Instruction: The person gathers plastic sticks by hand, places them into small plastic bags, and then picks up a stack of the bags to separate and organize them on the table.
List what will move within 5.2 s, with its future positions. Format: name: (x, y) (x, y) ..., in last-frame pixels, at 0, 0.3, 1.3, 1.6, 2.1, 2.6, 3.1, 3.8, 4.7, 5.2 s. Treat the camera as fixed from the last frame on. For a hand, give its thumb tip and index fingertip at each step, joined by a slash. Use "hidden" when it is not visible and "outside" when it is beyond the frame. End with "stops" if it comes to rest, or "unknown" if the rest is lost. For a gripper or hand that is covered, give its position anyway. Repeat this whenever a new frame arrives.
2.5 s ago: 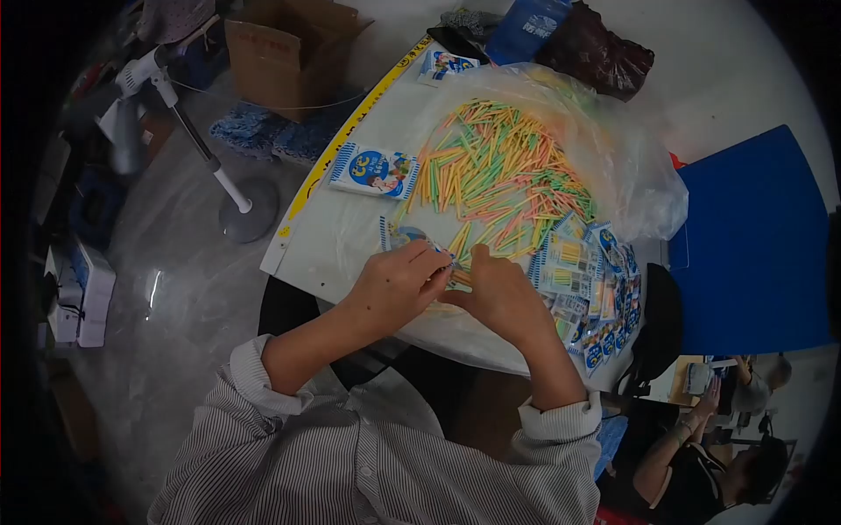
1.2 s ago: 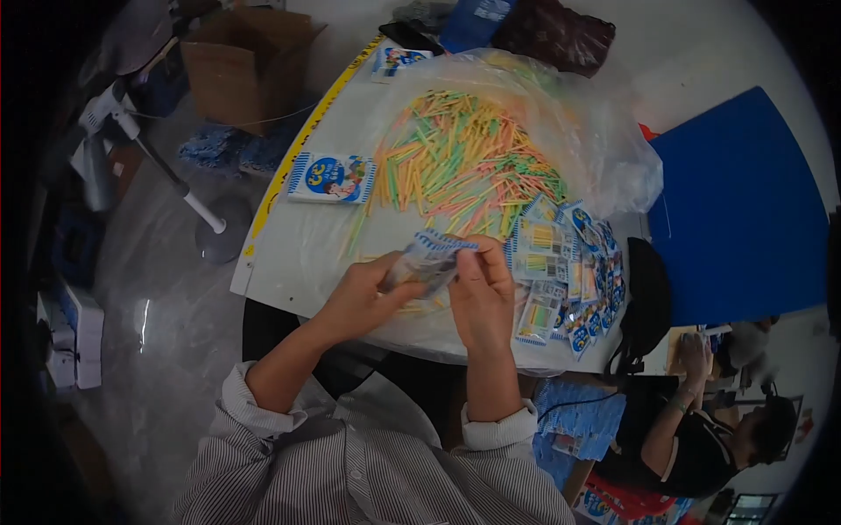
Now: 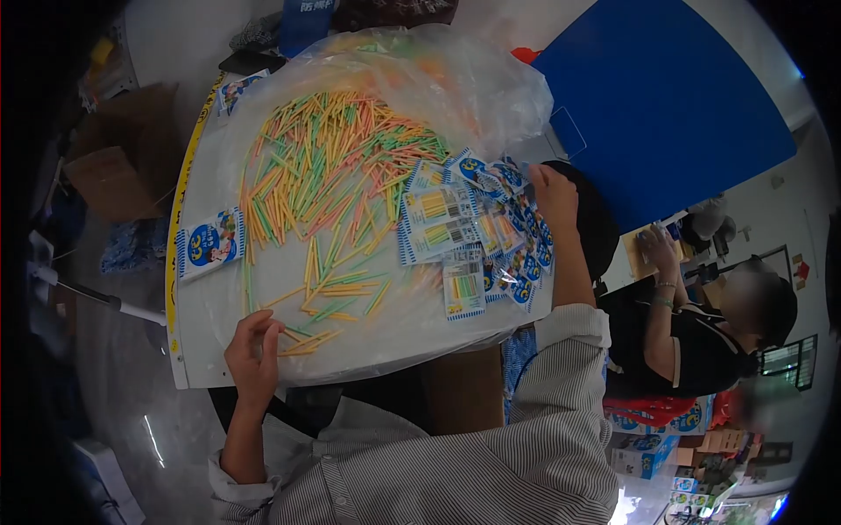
bunch of colored plastic sticks: hidden hidden hidden hidden hidden hidden (299, 246) (315, 238) (285, 256) (245, 280)
left hand: (270, 328)/(265, 312) (266, 330)/(262, 315) (297, 366)/(288, 357) (289, 352)/(285, 348) (298, 274)/(292, 270) (302, 264)/(297, 258) (298, 261)/(291, 262) (309, 246)/(305, 251) (290, 252)/(302, 252) (242, 266)/(257, 259)
right hand: (537, 169)/(541, 169) (561, 166)/(551, 168) (347, 249)/(344, 238) (338, 292)/(328, 277) (380, 286)/(379, 274) (381, 279)/(382, 270) (348, 232)/(355, 218) (325, 243)/(322, 236) (297, 240)/(289, 213) (334, 258)/(327, 252)

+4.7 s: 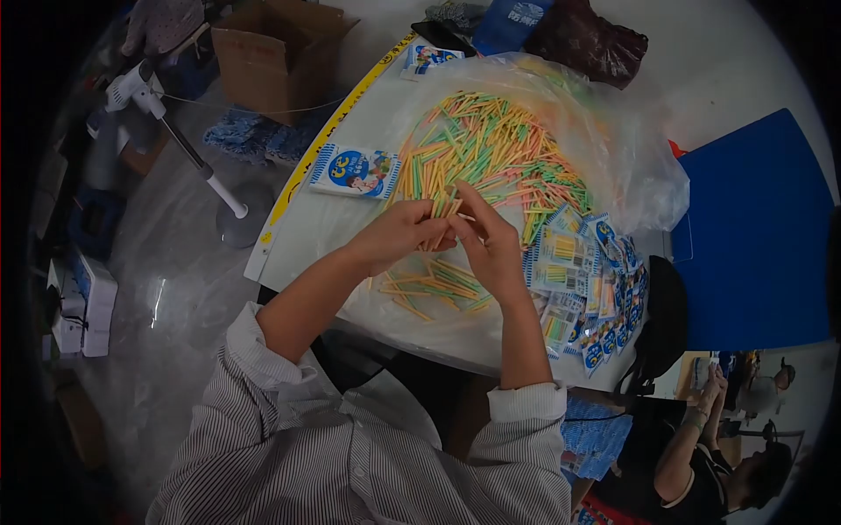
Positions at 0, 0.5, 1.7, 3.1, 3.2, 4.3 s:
bunch of colored plastic sticks: (440, 220) (386, 220) (400, 259) (420, 236) (418, 234) (403, 253)
left hand: (447, 220)/(454, 226) (393, 207)/(406, 209) (409, 243)/(420, 240) (421, 212)/(432, 210) (423, 212)/(435, 208) (416, 240)/(433, 238)
right hand: (460, 214)/(467, 188) (471, 247)/(467, 238) (487, 207)/(485, 192) (441, 218)/(445, 215) (439, 222)/(440, 213) (436, 228)/(421, 223)

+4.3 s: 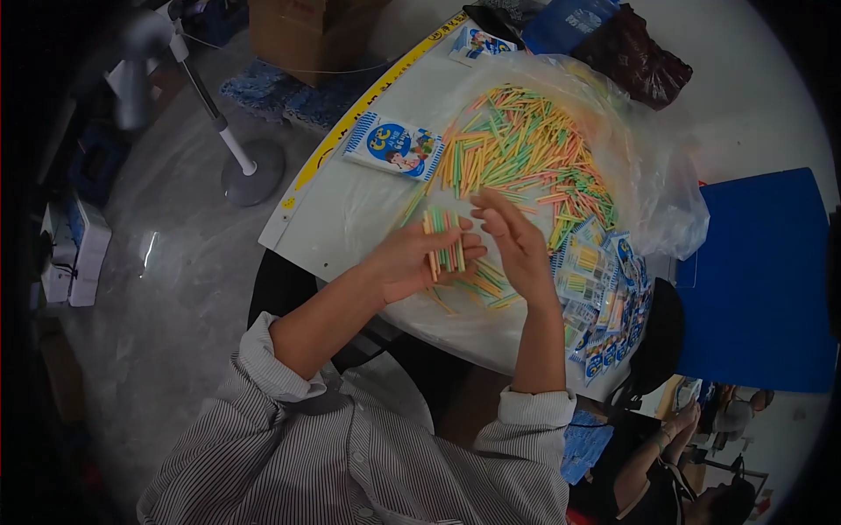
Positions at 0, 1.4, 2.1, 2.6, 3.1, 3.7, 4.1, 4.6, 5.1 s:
bunch of colored plastic sticks: (443, 243) (434, 251) (440, 270) (438, 262) (409, 244) (341, 235) (342, 247) (359, 268) (364, 265)
left hand: (460, 232)/(474, 233) (451, 236)/(466, 232) (455, 269)/(470, 271) (452, 264)/(465, 269) (417, 255)/(427, 269) (357, 249)/(356, 261) (355, 261)/(358, 282) (367, 279)/(372, 295) (370, 274)/(375, 293)
right hand: (484, 224)/(466, 215) (464, 258)/(476, 233) (520, 240)/(479, 215) (460, 254)/(453, 246) (427, 243)/(433, 239) (366, 239)/(373, 219) (369, 248)/(373, 241) (373, 263)/(376, 244) (374, 266)/(375, 246)

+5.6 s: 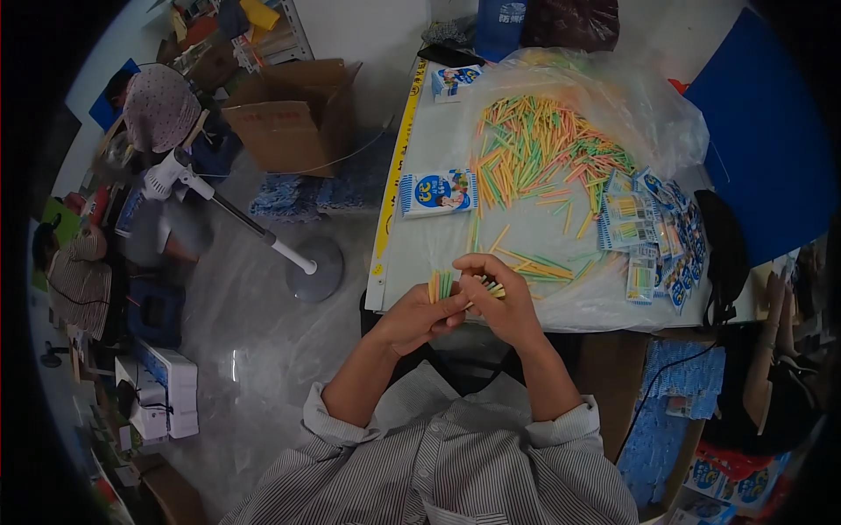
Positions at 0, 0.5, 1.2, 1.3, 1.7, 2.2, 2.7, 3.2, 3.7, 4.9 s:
bunch of colored plastic sticks: (455, 286) (457, 287) (471, 291) (472, 291) (479, 292) (487, 285) (476, 269) (474, 273) (466, 262) (539, 262)
left hand: (462, 290)/(467, 303) (461, 293)/(465, 308) (469, 299)/(475, 312) (468, 305)/(476, 311) (474, 306)/(484, 315) (482, 301)/(493, 310) (480, 273)/(492, 282) (485, 266)/(497, 266) (460, 236)/(481, 246) (472, 252)/(490, 272)
right hand: (466, 279)/(460, 266) (463, 283)/(460, 272) (462, 287)/(459, 276) (462, 287)/(458, 276) (462, 288)/(460, 280) (468, 283)/(469, 272) (497, 260)/(488, 259) (531, 211)/(534, 200) (517, 227)/(502, 215) (542, 234)/(529, 238)

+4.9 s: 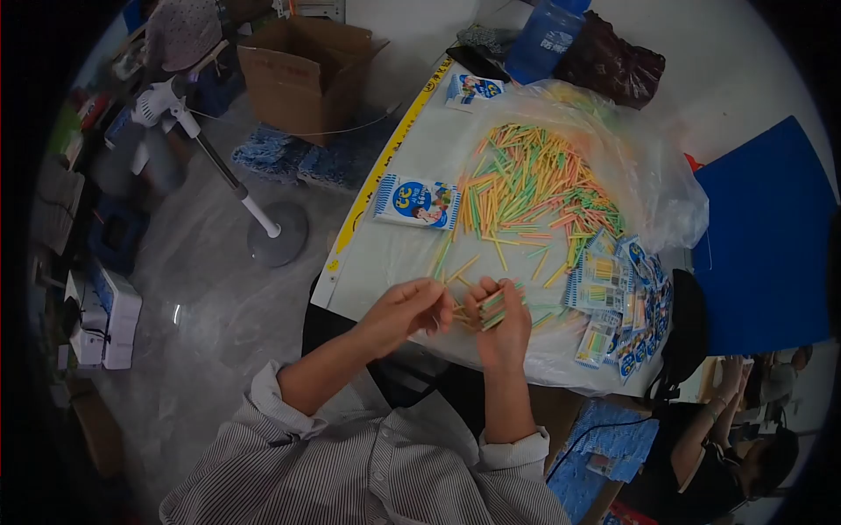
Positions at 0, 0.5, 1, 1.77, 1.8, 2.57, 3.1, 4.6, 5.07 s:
small blue and clear plastic bag: (417, 202) (418, 201) (458, 248) (467, 288) (465, 287) (457, 282) (463, 282) (504, 285) (492, 310)
bunch of colored plastic sticks: (499, 308) (532, 317) (536, 310) (482, 330) (485, 327) (501, 303) (482, 306) hidden hidden
left hand: (434, 283)/(446, 308) (422, 230)/(420, 221) (445, 232)/(435, 223) (451, 299)/(446, 278) (449, 299)/(444, 278) (449, 297)/(449, 282) (462, 296)/(459, 288) (455, 272)/(449, 258) (478, 322)/(481, 304)
right hand: (511, 281)/(497, 281) (514, 300)/(510, 302) (514, 295)/(515, 285) (457, 314)/(469, 317) (456, 314)/(468, 317) (481, 293)/(488, 292) (470, 312)/(497, 290) (515, 296)/(523, 281) (515, 317)/(520, 302)

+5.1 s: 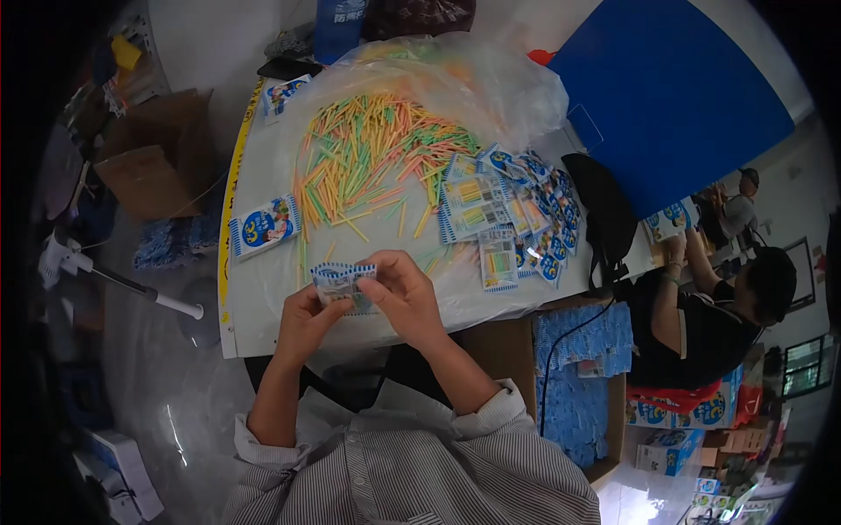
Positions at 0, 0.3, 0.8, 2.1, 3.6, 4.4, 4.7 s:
small blue and clear plastic bag: (346, 287) (448, 245) (532, 214) (512, 218) stops
bunch of colored plastic sticks: hidden hidden hidden (375, 260) (321, 284) (337, 264) (345, 268)
left hand: (347, 304)/(344, 285) (346, 296)/(342, 279) (328, 295)/(319, 276) (341, 329)/(336, 326) (315, 263)/(326, 258) (330, 246)/(344, 240) (338, 243)/(351, 243)
right hand: (364, 284)/(364, 267) (454, 265)/(455, 256) (540, 224)/(549, 221) (383, 264)/(387, 256) (378, 210)/(378, 201) (347, 248)/(344, 239) (364, 234)/(355, 223)

